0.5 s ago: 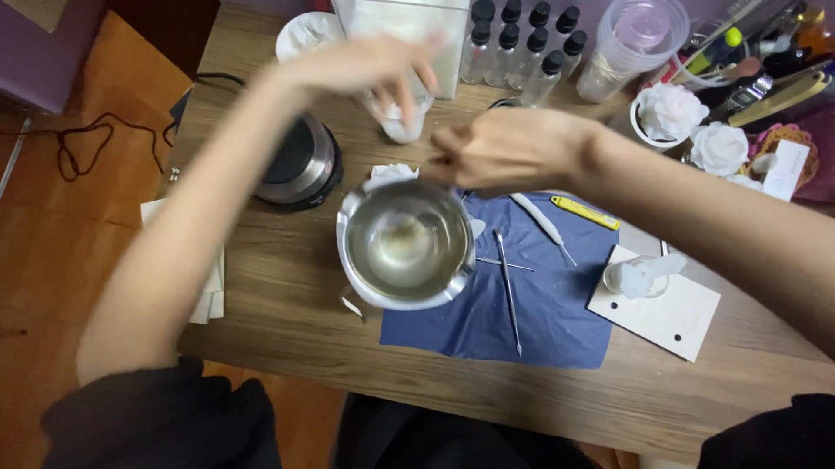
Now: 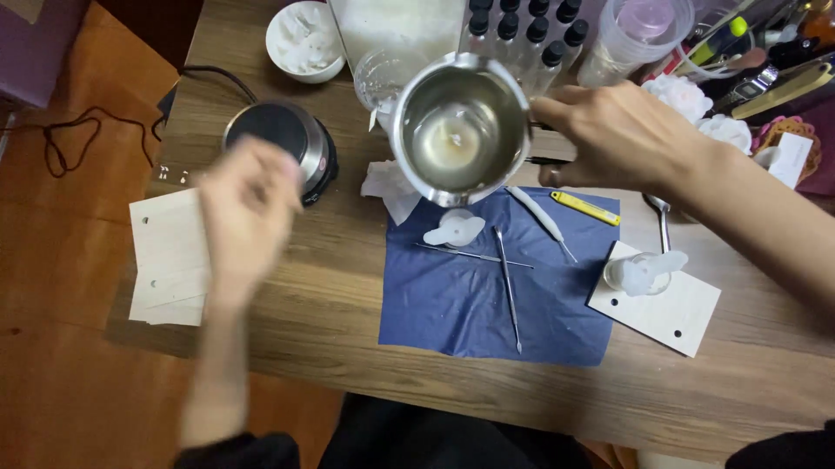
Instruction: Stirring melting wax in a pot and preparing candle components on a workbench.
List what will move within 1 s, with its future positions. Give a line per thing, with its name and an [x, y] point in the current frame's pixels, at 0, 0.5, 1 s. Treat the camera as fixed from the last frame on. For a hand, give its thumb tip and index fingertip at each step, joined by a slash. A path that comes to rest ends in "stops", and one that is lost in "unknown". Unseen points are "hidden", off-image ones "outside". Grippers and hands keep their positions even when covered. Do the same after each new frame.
stainless steel melting pot: [461, 130] [521, 115] [528, 137]
left hand: [278, 178]/[298, 183] [483, 251]/[443, 202] [462, 247]/[461, 203]
right hand: [545, 174]/[525, 106] [571, 184]/[619, 143] [577, 213]/[598, 181]

